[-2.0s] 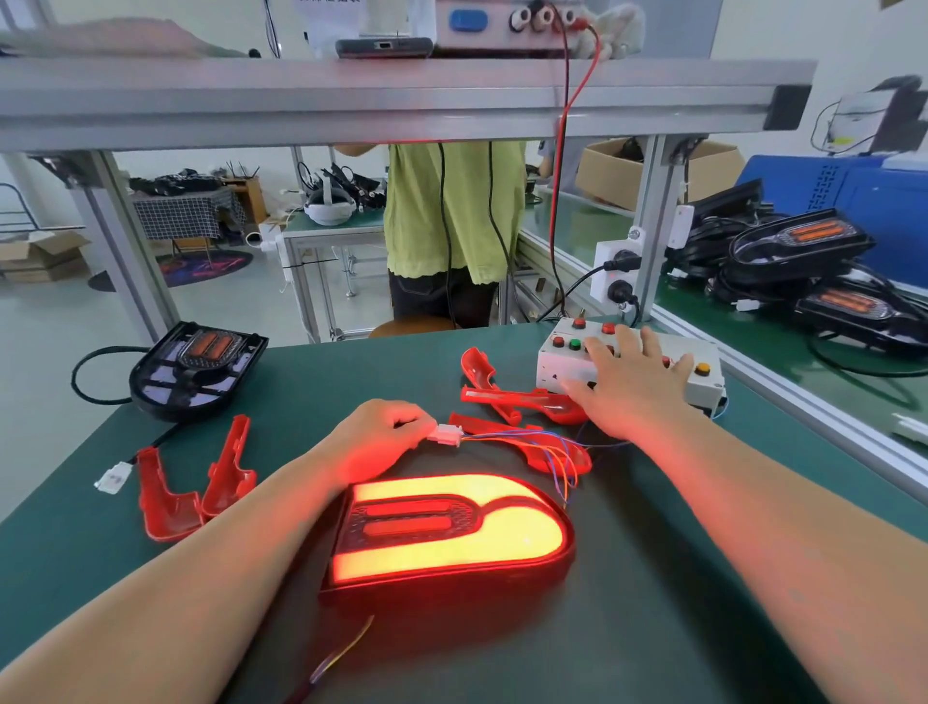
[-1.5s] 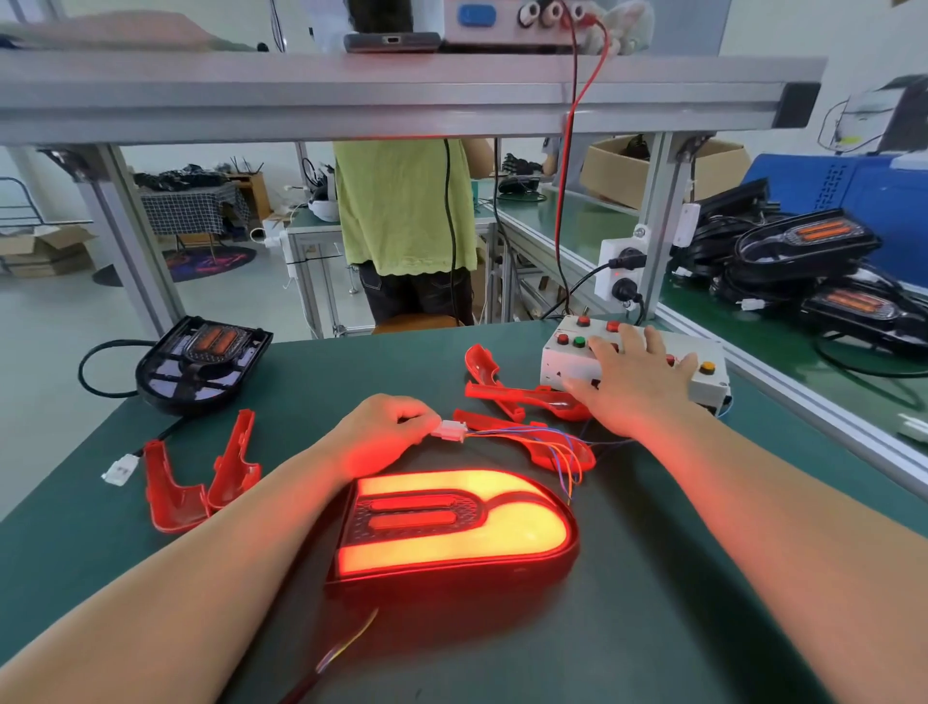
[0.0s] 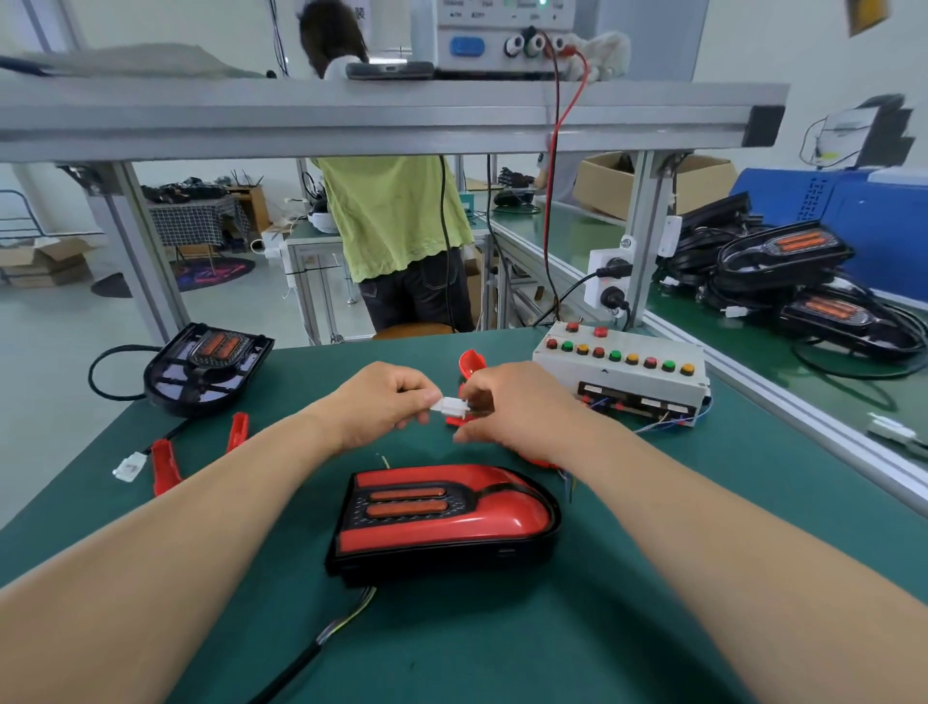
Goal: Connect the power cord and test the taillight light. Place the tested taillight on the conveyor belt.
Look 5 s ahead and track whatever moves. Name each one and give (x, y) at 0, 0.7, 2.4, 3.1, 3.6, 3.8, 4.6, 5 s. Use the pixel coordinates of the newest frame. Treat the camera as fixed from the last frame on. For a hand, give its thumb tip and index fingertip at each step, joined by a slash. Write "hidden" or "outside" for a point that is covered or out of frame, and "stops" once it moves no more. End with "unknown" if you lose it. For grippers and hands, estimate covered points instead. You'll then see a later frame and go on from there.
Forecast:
taillight with full red cover: (444, 517) (444, 517) (448, 522) (438, 538) (479, 484) (563, 438) outside outside
white test connector with colored wires: (458, 408) (469, 404) (514, 436) stops
left hand: (435, 395)/(435, 414) (460, 409)/(462, 410) (334, 436)/(352, 435) (412, 463)/(396, 472) (454, 430)/(456, 441) (495, 391)/(523, 395) outside outside
right hand: (449, 435)/(458, 401) (458, 418)/(464, 423) outside (547, 507)/(556, 519) (602, 414)/(603, 408) (683, 374)/(707, 344) outside outside

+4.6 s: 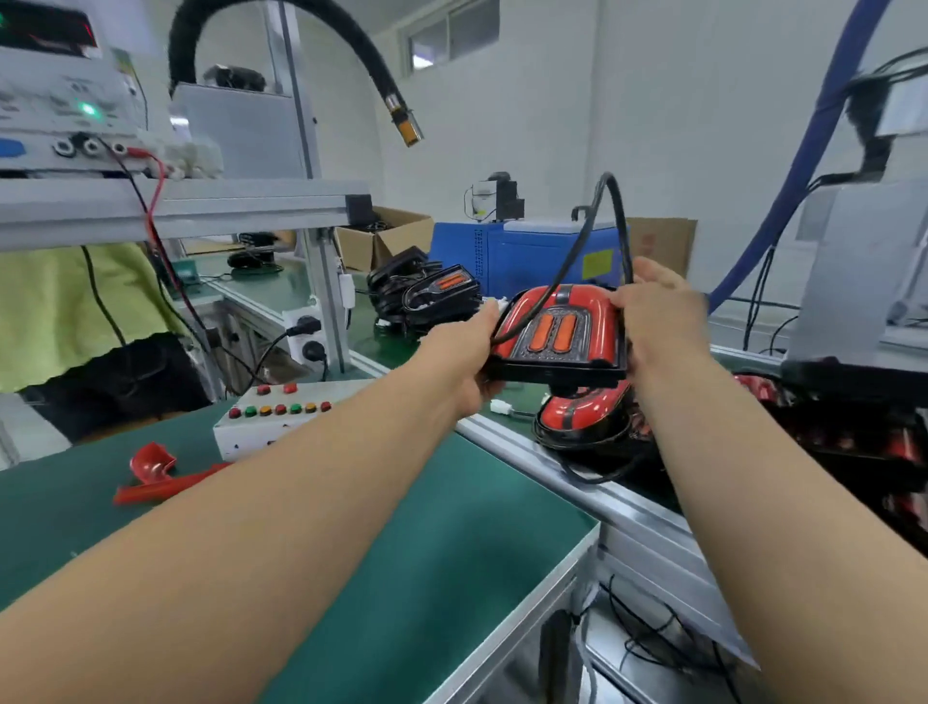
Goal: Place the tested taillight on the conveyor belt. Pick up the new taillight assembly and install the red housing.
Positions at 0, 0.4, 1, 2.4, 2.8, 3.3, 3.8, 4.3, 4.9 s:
taillight with full red cover: (558, 334) (642, 349) (650, 366) (556, 377) hidden hidden hidden hidden hidden
left hand: (501, 302)/(508, 327) (585, 301)/(584, 330) (600, 350)/(597, 372) (254, 436)/(275, 429) (101, 490)/(131, 472) outside outside/(8, 572) (6, 607)/(37, 573) (19, 612)/(52, 576)
right hand: (613, 300)/(631, 261) (714, 312)/(733, 284) (697, 317)/(712, 322) (295, 425)/(256, 402) (138, 490)/(82, 466) (40, 531)/(4, 509) (76, 575)/(23, 566) (43, 602)/outside (44, 609)/outside

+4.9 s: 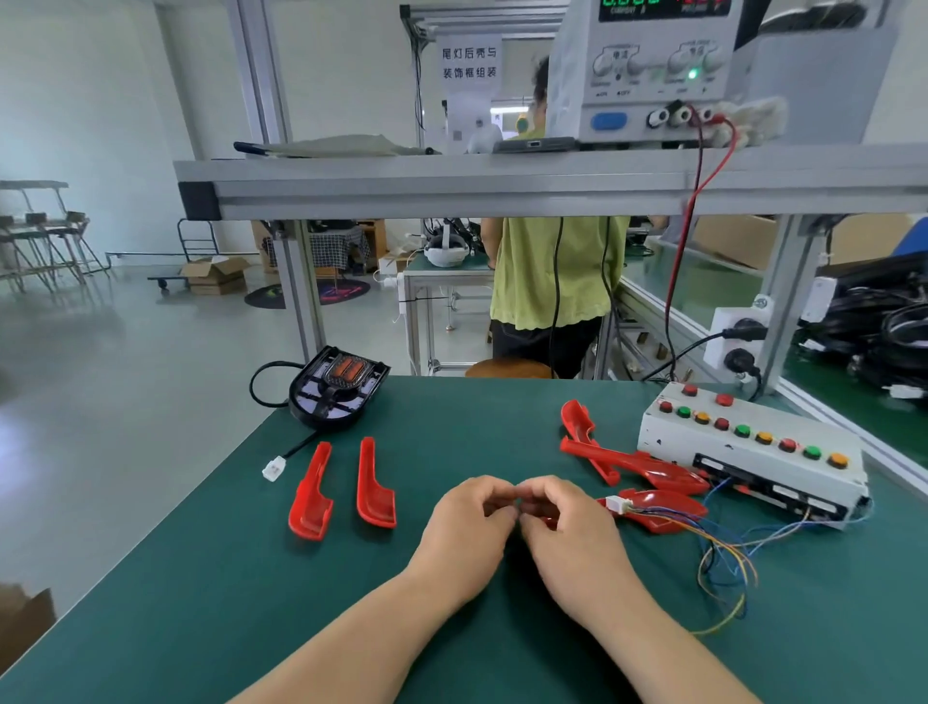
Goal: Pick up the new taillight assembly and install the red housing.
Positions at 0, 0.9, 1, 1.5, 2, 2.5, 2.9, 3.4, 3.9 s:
black taillight with exposed LED board: (339, 386) (339, 386) (339, 386) (339, 386) (339, 386) (339, 386) (344, 387) (373, 379) (497, 413)
left hand: (507, 511)/(528, 495) (478, 434)/(489, 414) (441, 399)/(445, 382) (329, 422)/(330, 412) (306, 417)/(321, 407) (319, 424)/(313, 378) (308, 435)/(320, 425) (352, 394)/(348, 390) (471, 426)/(464, 426)
right hand: (525, 522)/(504, 499) (526, 519)/(507, 485) (525, 516)/(506, 485) (523, 513)/(504, 483) (525, 511)/(506, 482) (520, 510)/(503, 482) (521, 512)/(502, 487) (521, 510)/(502, 483) (507, 514)/(494, 489)

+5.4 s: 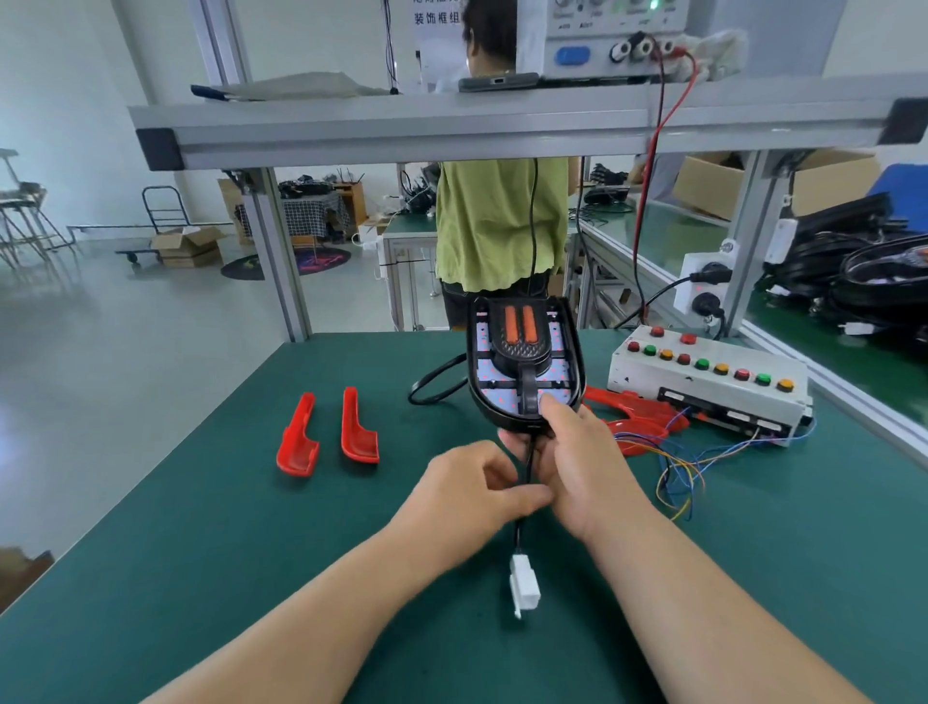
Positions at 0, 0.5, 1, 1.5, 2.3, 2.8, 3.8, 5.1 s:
black taillight with exposed LED board: (523, 360) (555, 334) (548, 417) (528, 472) (524, 473) (518, 474) (505, 475) (496, 476)
curved red housing piece: (355, 430) (355, 430) (355, 430) (355, 430) (361, 426) (388, 431) (393, 434) (487, 383)
left hand: (548, 491)/(513, 483) (447, 454)/(439, 459) (409, 458)/(409, 458) (397, 437)/(414, 441) (339, 456)/(379, 452) (393, 439)/(410, 439) (471, 372)/(476, 366) (478, 399)/(496, 358)
right hand: (529, 397)/(513, 387) (603, 361)/(575, 351) (621, 362)/(570, 374) (575, 394)/(541, 431) (566, 406)/(542, 440) (562, 407)/(540, 441) (555, 401)/(542, 443) (554, 395)/(530, 430)

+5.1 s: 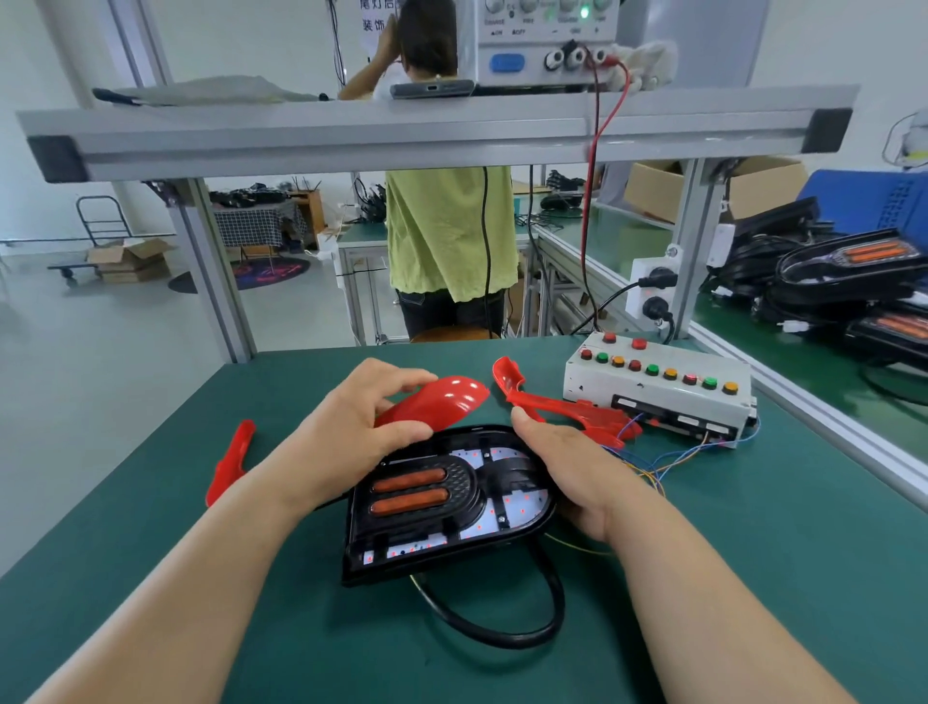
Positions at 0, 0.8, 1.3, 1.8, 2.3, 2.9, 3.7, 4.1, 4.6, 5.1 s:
black taillight with exposed LED board: (448, 501) (432, 477) (435, 483) (442, 477) (445, 475) (445, 476) (444, 473) (446, 474) stops
curved red housing piece: (432, 405) (446, 401) (448, 410) (451, 401) (449, 412) (452, 419) (454, 417) stops
left hand: (425, 421)/(442, 376) (408, 409)/(425, 384) (414, 409)/(426, 392) (397, 408)/(426, 381) (399, 415)/(431, 395) (409, 421)/(436, 400) (410, 419)/(439, 397) (414, 422)/(441, 401) (410, 421)/(437, 399) (417, 424)/(444, 404)
right hand: (506, 411)/(484, 448) (499, 411)/(482, 424) (499, 392)/(474, 418) (529, 385)/(477, 413) (530, 390)/(485, 421) (526, 389)/(482, 424) (525, 389)/(477, 417) (532, 385)/(479, 408) (528, 389)/(480, 423) (527, 388)/(492, 424)

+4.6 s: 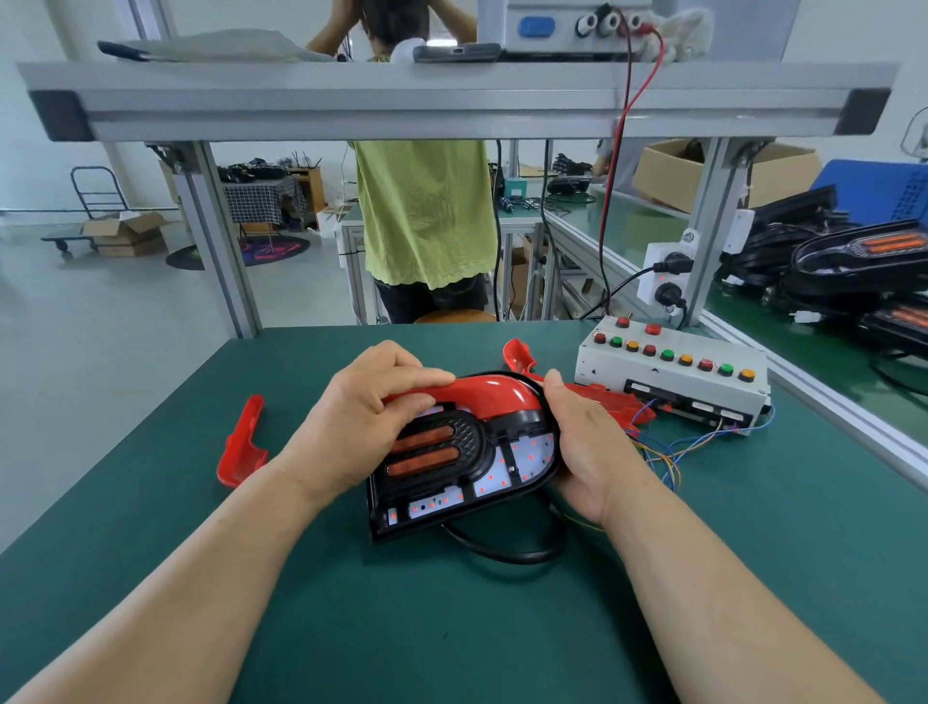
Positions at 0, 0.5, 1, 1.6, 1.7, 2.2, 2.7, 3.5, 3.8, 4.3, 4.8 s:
left hand: (425, 398)/(454, 377) (432, 402)/(461, 382) (433, 405)/(464, 384) (381, 350)/(398, 377) (390, 363)/(412, 401) (410, 394)/(426, 400) (411, 399)/(433, 403) (413, 401)/(427, 402) (415, 400)/(426, 398) (413, 393)/(423, 394) (403, 385)/(425, 396)
right hand: (545, 370)/(495, 402) (544, 368)/(505, 404) (511, 380)/(494, 401) (511, 401)/(497, 402) (512, 401)/(499, 400) (511, 402)/(498, 399) (507, 401)/(499, 392) (509, 402)/(502, 398) (511, 400)/(505, 393) stops

